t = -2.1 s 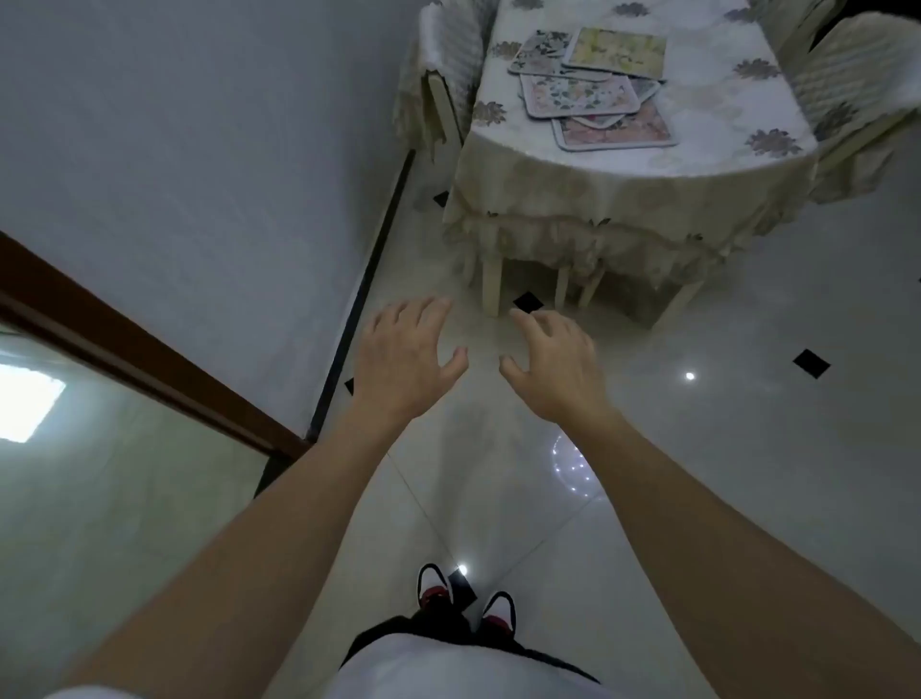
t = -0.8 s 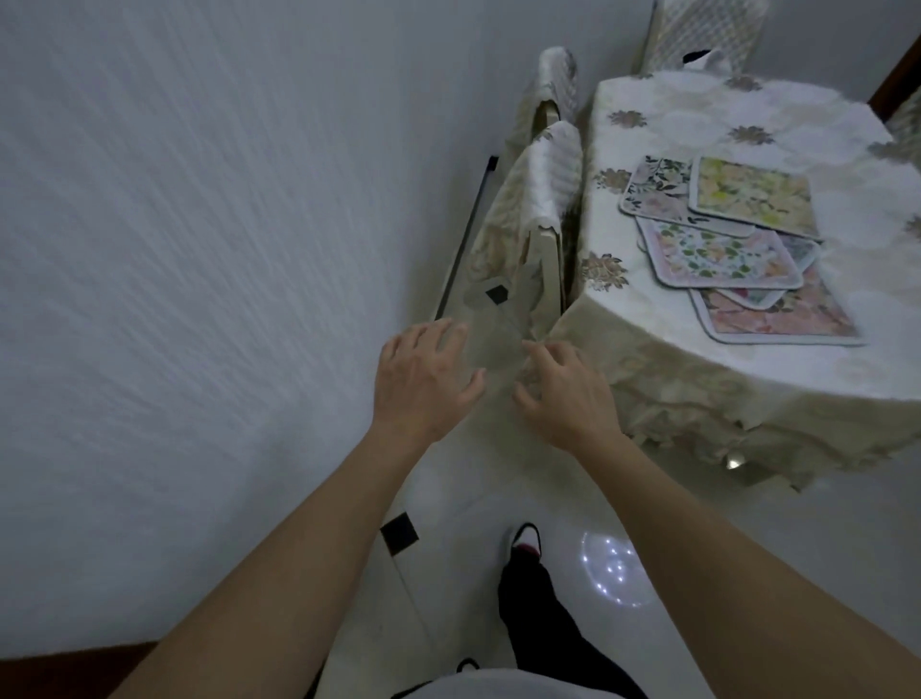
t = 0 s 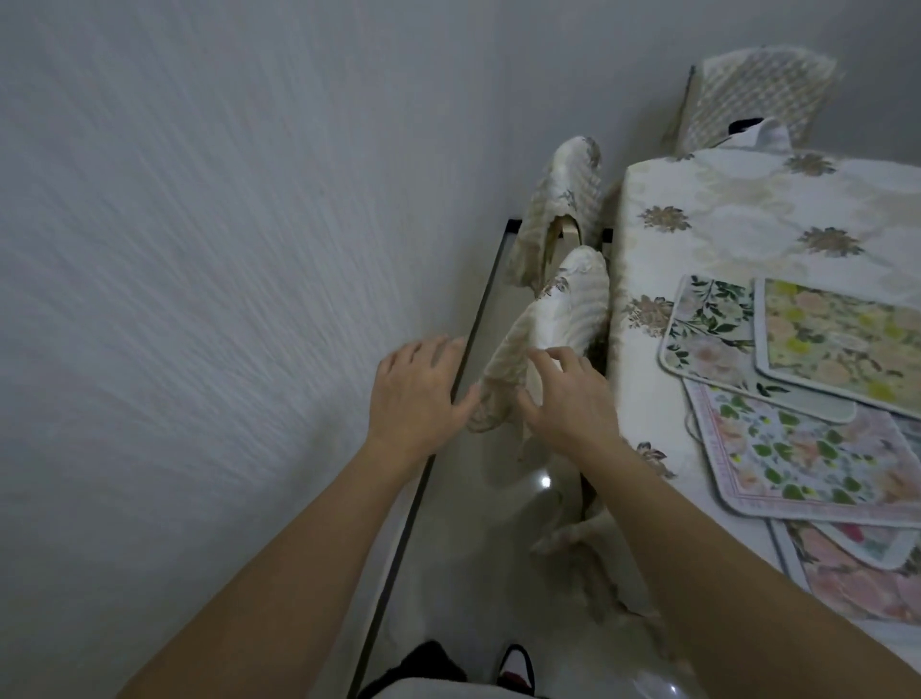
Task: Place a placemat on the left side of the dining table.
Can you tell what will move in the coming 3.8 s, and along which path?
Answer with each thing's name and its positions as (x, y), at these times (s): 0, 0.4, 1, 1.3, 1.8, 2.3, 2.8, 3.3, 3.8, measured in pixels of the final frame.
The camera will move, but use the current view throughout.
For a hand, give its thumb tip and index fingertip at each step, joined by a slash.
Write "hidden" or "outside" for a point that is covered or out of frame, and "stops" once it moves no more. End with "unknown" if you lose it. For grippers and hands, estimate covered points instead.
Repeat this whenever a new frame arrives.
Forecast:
yellow-green floral placemat: (846, 343) (846, 343) (846, 343) (846, 343) (846, 343) (846, 343) (846, 343) (848, 344) (859, 322)
left hand: (474, 385)/(455, 343) (475, 300)/(463, 270) (528, 200)/(527, 179) (545, 188)/(549, 169) (645, 185)/(658, 171) (737, 237)/(760, 230) (812, 276)/(825, 275) (853, 285)/(850, 288) (860, 254)/(838, 264)
right hand: (520, 391)/(532, 361) (520, 314)/(530, 302) (538, 225)/(555, 222) (566, 218)/(584, 217) (659, 228)/(680, 235) (751, 301)/(780, 321) (830, 370)/(860, 386) (860, 374)/(871, 398) (904, 355)/(896, 374)

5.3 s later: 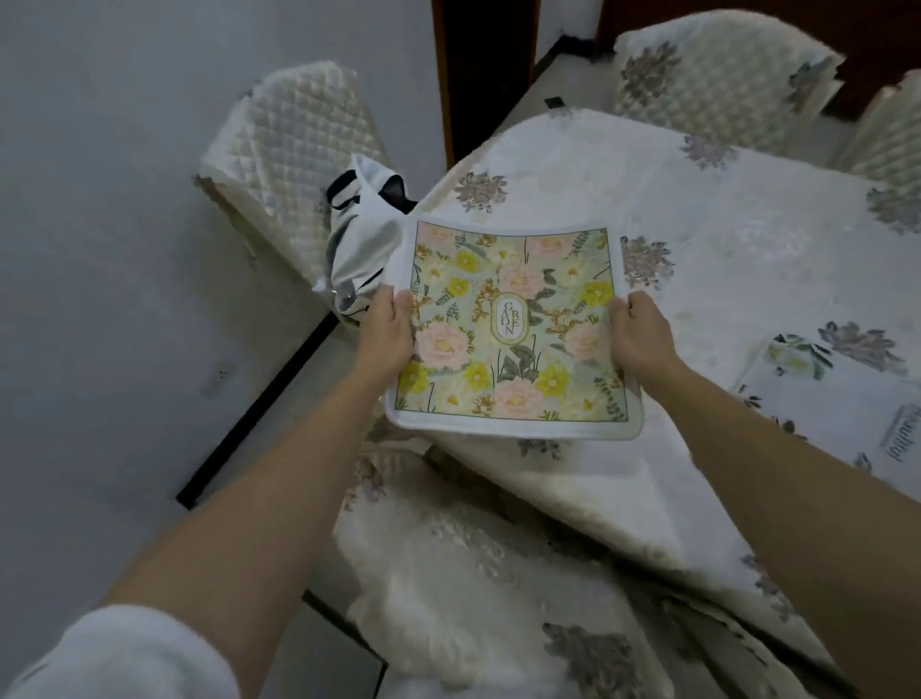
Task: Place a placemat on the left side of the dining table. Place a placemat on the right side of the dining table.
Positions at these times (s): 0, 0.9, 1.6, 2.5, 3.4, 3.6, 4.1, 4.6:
yellow-green floral placemat: (509, 319) (577, 364) (581, 387) stops
left hand: (402, 290)/(408, 311) (506, 314)/(494, 331) (509, 341)/(497, 356) (547, 360)/(551, 337) (606, 340)/(603, 306) (657, 338)/(655, 300) (775, 403)/(769, 357) (846, 445)/(819, 401)
right hand: (619, 297)/(616, 318) (672, 390)/(664, 406) (678, 417)/(671, 430) (616, 392)/(634, 381) (697, 409)/(735, 389) (768, 429)/(815, 405) outside outside

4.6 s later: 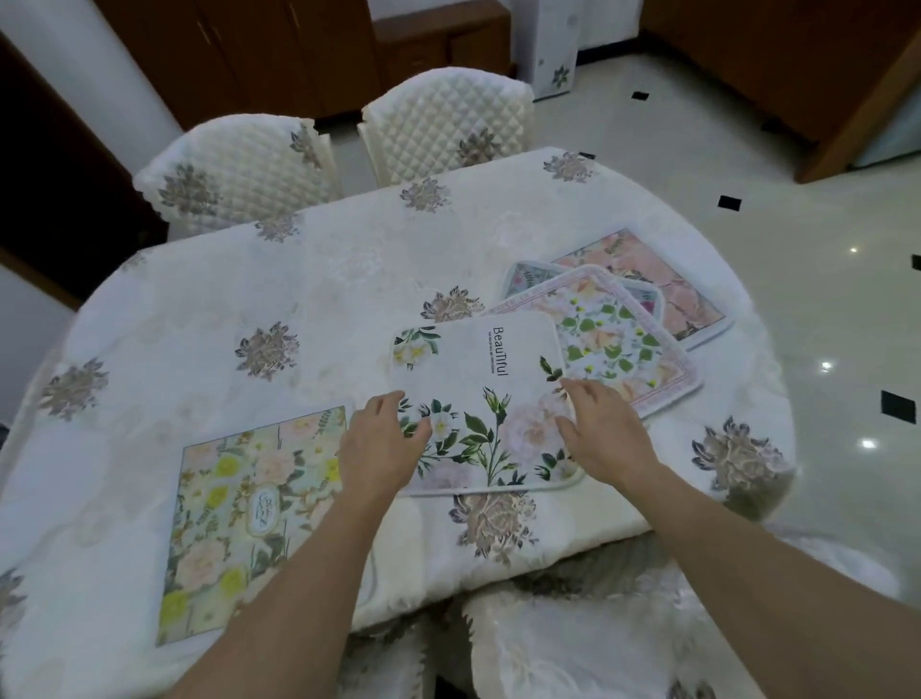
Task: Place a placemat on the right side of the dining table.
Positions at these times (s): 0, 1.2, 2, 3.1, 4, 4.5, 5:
white leafy "Beautiful" placemat: (482, 399) (511, 395) outside outside outside outside outside
left hand: (425, 416)/(401, 393) (420, 371)/(417, 395) outside outside outside outside (887, 53)/(877, 78)
right hand: (562, 419)/(568, 385) (593, 363)/(589, 375) outside outside outside outside outside

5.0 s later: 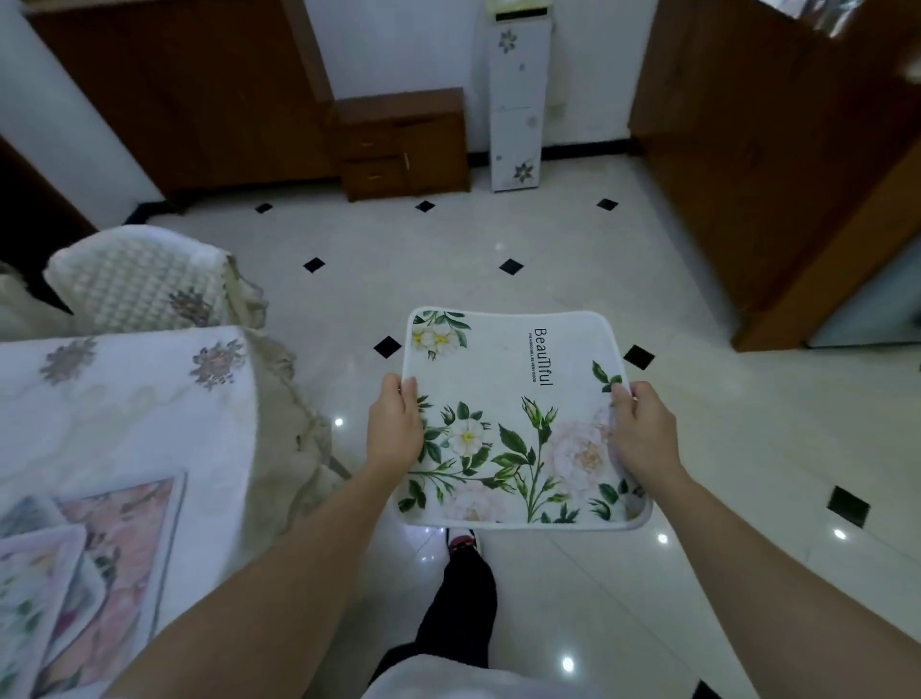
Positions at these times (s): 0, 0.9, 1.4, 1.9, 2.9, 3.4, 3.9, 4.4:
white leafy "Beautiful" placemat: (518, 417) (358, 215) (319, 147) (268, 142) (115, 129) (30, 132) outside outside
left hand: (408, 378)/(411, 401) (284, 207)/(291, 223) (253, 144)/(262, 159) (209, 145)/(220, 158) (60, 136)/(71, 144) outside outside outside
right hand: (620, 388)/(616, 408) (412, 181)/(416, 195) (358, 118)/(363, 131) (299, 113)/(305, 124) (137, 103)/(145, 113) (45, 111)/(55, 119) outside outside

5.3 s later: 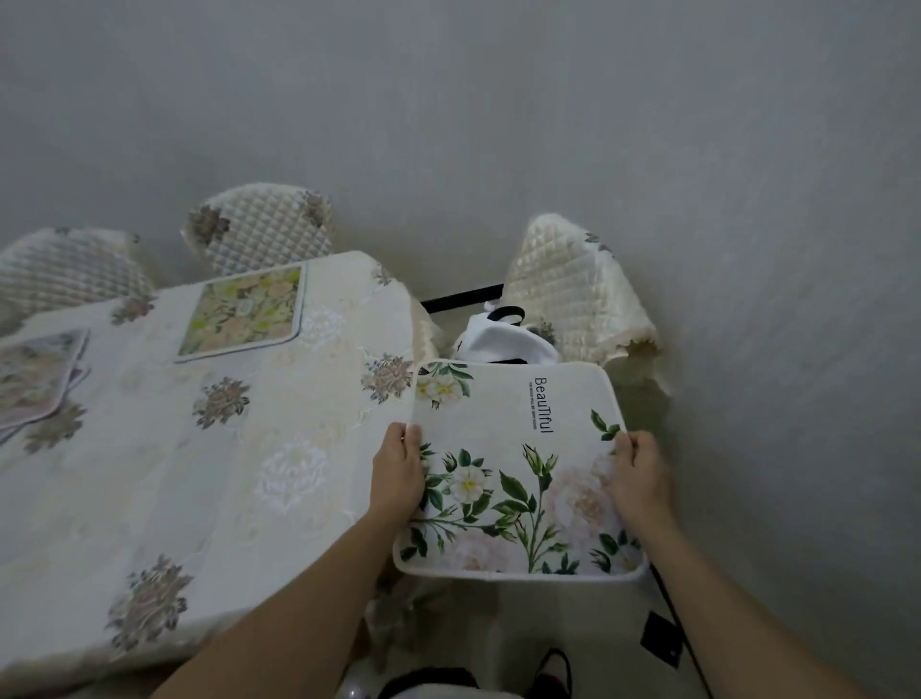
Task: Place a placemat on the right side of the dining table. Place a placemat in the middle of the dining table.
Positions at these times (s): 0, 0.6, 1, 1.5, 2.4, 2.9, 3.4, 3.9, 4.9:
white leafy "Beautiful" placemat: (518, 467) (442, 389) (386, 363) (364, 366) (359, 381) stops
left hand: (413, 427)/(416, 451) (347, 373)/(353, 393) (310, 356)/(315, 368) (296, 358)/(296, 360) (289, 378)/(283, 383) (286, 379)/(281, 381) (335, 367)/(327, 348) (321, 374)/(305, 354) (327, 366)/(300, 350)
right hand: (623, 438)/(617, 453) (515, 345)/(514, 361) (445, 320)/(448, 334) (420, 335)/(423, 346) (416, 350)/(424, 358) (413, 350)/(425, 363) (358, 361)/(361, 346) (375, 364)/(392, 335) (365, 347)/(351, 321)

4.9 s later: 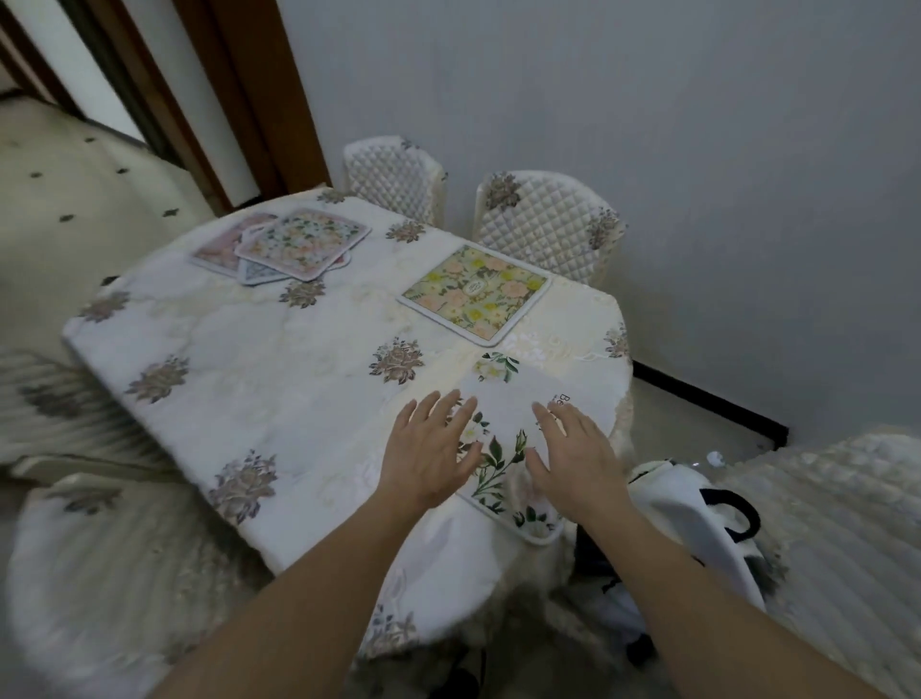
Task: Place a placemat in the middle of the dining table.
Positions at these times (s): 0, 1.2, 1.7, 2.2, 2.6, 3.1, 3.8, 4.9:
left hand: (478, 442)/(469, 400) outside outside outside outside outside outside (35, 185)/(53, 179)
right hand: (530, 450)/(539, 407) outside outside outside outside outside outside (62, 198)/(83, 189)

